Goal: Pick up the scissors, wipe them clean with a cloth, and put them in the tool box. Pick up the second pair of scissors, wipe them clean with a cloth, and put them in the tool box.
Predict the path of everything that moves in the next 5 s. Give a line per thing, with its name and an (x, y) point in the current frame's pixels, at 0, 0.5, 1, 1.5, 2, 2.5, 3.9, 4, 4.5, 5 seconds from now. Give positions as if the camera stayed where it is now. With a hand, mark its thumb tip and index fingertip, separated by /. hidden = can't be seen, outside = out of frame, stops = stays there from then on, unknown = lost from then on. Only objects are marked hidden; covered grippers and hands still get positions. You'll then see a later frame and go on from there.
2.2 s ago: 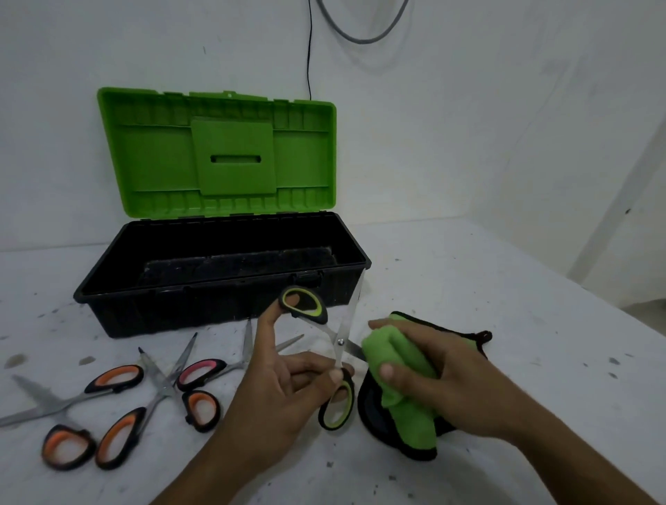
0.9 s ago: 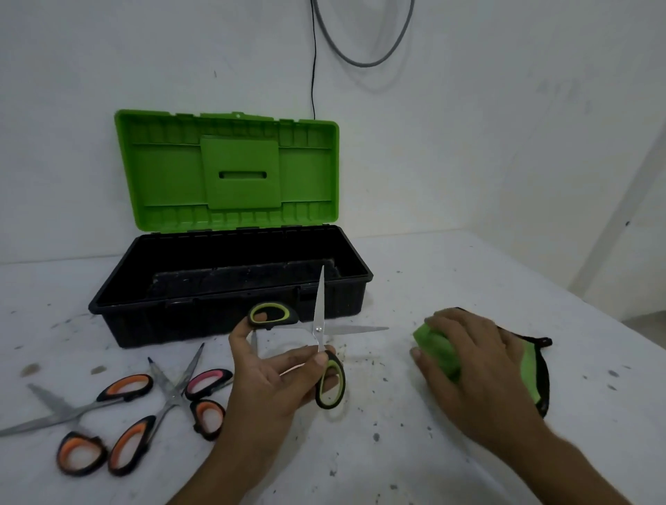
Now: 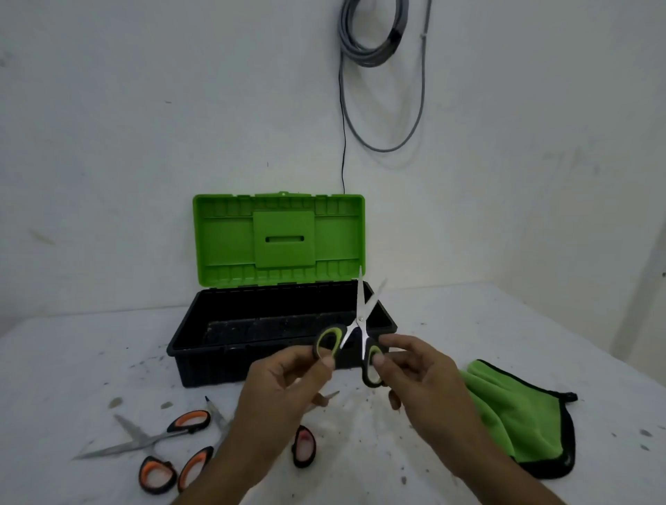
green and black handled scissors: (360, 323) (319, 302) (273, 298) (262, 307) (258, 337) (261, 336) hidden hidden hidden hidden
pink and black handled scissors: (310, 411) (310, 411) (310, 411) (310, 411) (310, 411) (310, 411) (333, 406) (349, 406) (382, 416) (374, 418)
green cloth with black trim: (518, 416) (518, 416) (518, 416) (518, 416) (518, 416) (518, 416) (518, 416) (518, 416) (518, 416) (504, 421)
left hand: (327, 362)/(338, 361) (309, 360)/(320, 358) (271, 341)/(276, 340) (191, 339)/(192, 329) (175, 347)/(177, 336) (174, 344)/(174, 331) (306, 415)/(315, 401) (324, 423)/(334, 409) (378, 430)/(384, 422) (369, 429)/(375, 422)
right hand: (375, 356)/(375, 343) (336, 338)/(331, 334) (253, 318)/(279, 309) (254, 324)/(273, 308) (266, 342)/(264, 317) (261, 335)/(264, 320) (349, 441)/(356, 449) (366, 446)/(372, 453) (476, 411)/(472, 406) (475, 445)/(477, 437)

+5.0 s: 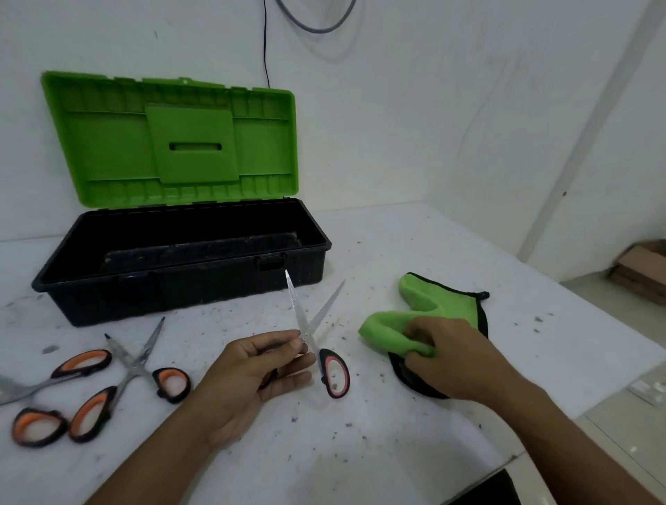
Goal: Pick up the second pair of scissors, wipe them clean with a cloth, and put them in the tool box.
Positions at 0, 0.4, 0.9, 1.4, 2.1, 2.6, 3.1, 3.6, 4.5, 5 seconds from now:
green cloth with black trim: (432, 325) (436, 331) (396, 334) (367, 331) (381, 328) (383, 326) (391, 317) (395, 311) (373, 335) (371, 336)
left hand: (300, 348)/(308, 340) (291, 343)/(301, 337) (288, 343)/(301, 341) (281, 338)/(309, 345) (283, 340)/(304, 342) (282, 342)/(303, 343) (287, 344)/(307, 345) (287, 340)/(308, 342) (289, 337)/(317, 343) (284, 335)/(309, 338)
right hand: (404, 349)/(407, 342) (374, 334)/(384, 309) (355, 339)/(353, 325) (326, 364)/(296, 343) (343, 342)/(328, 323) (355, 357)/(323, 327) (356, 338)/(337, 310) (361, 315)/(350, 294) (313, 358)/(310, 325) (306, 380)/(302, 351)

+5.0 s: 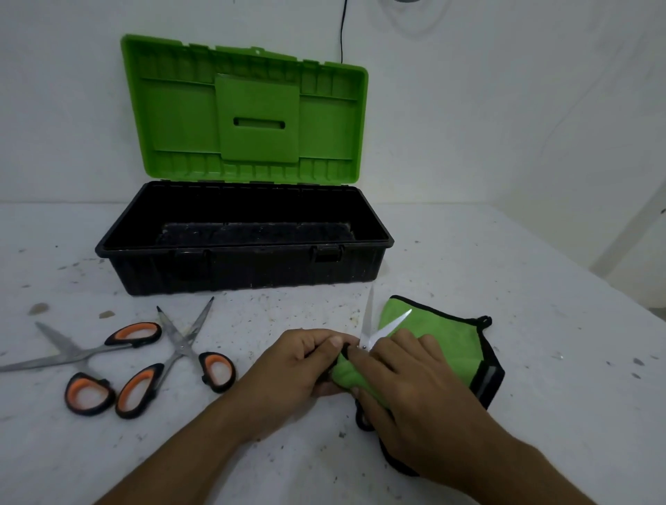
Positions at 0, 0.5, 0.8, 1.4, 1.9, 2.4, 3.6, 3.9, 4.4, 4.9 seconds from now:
pink and black handled scissors: (365, 345) (371, 344) (364, 355) (373, 367) (374, 366) (373, 354) (372, 349) (374, 349) (369, 340) (367, 342)
green cloth with black trim: (432, 352) (428, 358) (432, 348) (431, 332) (437, 320) (438, 332) (445, 351) (443, 353) (444, 346) (442, 344)
left hand: (338, 337)/(366, 345) (344, 343)/(370, 351) (342, 345)/(369, 350) (349, 357)/(377, 361) (349, 356)/(379, 360) (349, 345)/(373, 347) (342, 342)/(361, 322) (344, 343)/(363, 323) (341, 337)/(360, 314) (341, 335)/(360, 315)
right hand: (359, 392)/(355, 357) (382, 387)/(362, 344) (385, 383)/(368, 351) (401, 305)/(392, 296) (412, 289)/(399, 279) (417, 305)/(406, 291) (411, 349)/(392, 315) (408, 356)/(386, 330) (400, 350)/(382, 322) (375, 375)/(360, 339)

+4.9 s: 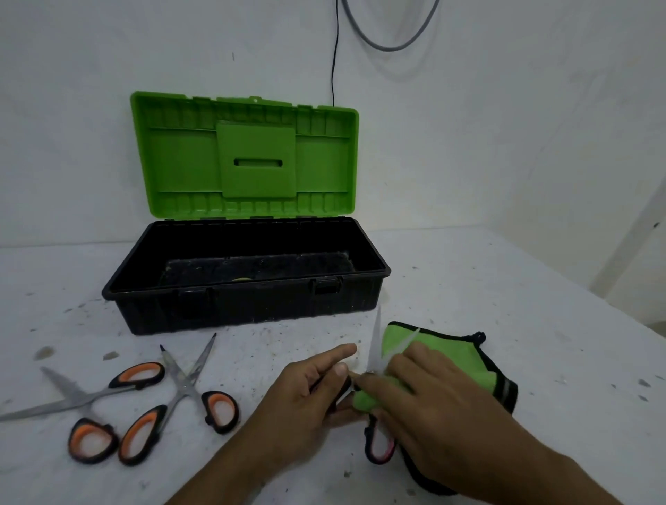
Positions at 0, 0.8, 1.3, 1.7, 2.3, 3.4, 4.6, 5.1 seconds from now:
pink and black handled scissors: (369, 375) (373, 375) (366, 366) (343, 344) (355, 353) (364, 348) (367, 357) (356, 361)
green cloth with black trim: (442, 375) (431, 358) (446, 362) (448, 371) (445, 374) (426, 383) (420, 381) (428, 362)
left hand: (343, 369)/(361, 348) (343, 372)/(365, 357) (338, 357)/(357, 336) (321, 338)/(333, 320) (339, 365)/(364, 347) (351, 357)/(338, 323) (334, 358)/(351, 354) (331, 359)/(347, 356)
right hand: (378, 410)/(362, 373) (422, 361)/(410, 337) (445, 329)/(434, 310) (375, 398)/(387, 348) (378, 399)/(387, 360) (386, 388)/(400, 388) (399, 354)/(389, 317) (382, 377)/(375, 352)

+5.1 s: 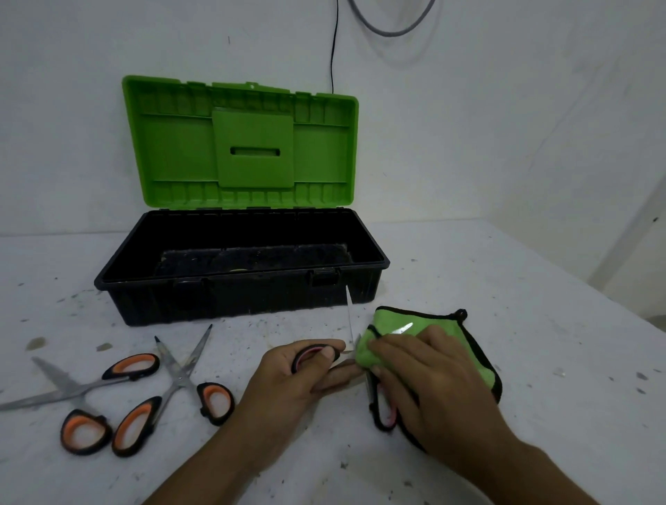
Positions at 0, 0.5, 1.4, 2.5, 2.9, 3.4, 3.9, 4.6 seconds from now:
pink and black handled scissors: (354, 353) (361, 356) (365, 365) (372, 367) (377, 368) (376, 364) (375, 362) (381, 378)
green cloth with black trim: (427, 354) (428, 355) (435, 357) (447, 360) (453, 366) (487, 372) (483, 365) (468, 368)
left hand: (329, 350)/(345, 347) (331, 358)/(346, 353) (336, 362)/(351, 359) (341, 361)/(355, 357) (344, 363)/(359, 357) (342, 360)/(356, 355) (341, 358)/(354, 354) (349, 369)/(363, 370)
right hand: (380, 369)/(373, 344) (381, 403)/(361, 366) (397, 412)/(364, 375) (386, 413)/(378, 390) (420, 392)/(398, 348) (445, 383)/(429, 341) (432, 362)/(415, 331) (412, 379)/(377, 364)

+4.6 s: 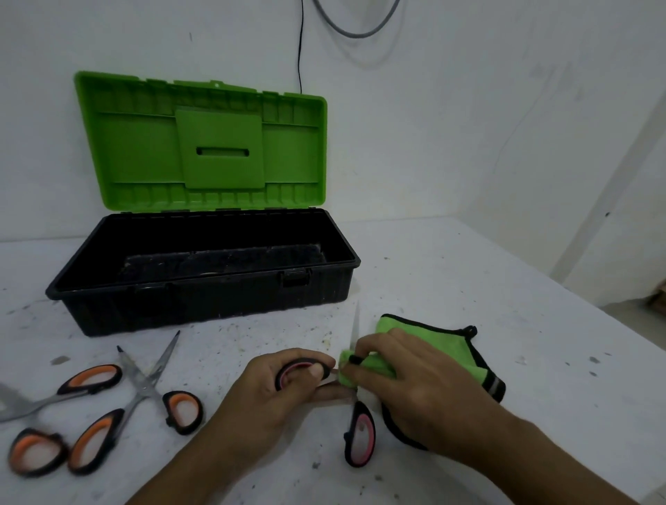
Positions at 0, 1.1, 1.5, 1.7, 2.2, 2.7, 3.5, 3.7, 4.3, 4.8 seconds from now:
pink and black handled scissors: (350, 375) (350, 376) (350, 376) (352, 380) (346, 363) (341, 351) (337, 350) (339, 353) (335, 351) (339, 355)
green cloth with black trim: (432, 359) (408, 364) (403, 378) (406, 385) (424, 332) (428, 351) (463, 345) (462, 358) (440, 356) (409, 373)
left hand: (318, 368)/(332, 367) (319, 367)/(335, 366) (318, 368)/(335, 368) (322, 369)/(337, 370) (316, 360)/(331, 360) (311, 350)/(326, 349) (308, 350)/(323, 348) (308, 351)/(323, 348) (302, 348)/(319, 346) (306, 355)/(321, 350)
right hand: (379, 373)/(345, 361) (375, 306)/(370, 301) (373, 293)/(367, 308) (350, 319)/(357, 311) (412, 251)/(412, 252) (397, 325)/(384, 292) (431, 318)/(416, 296) (411, 360)/(379, 322) (410, 328)/(397, 310) (382, 337)/(380, 308)

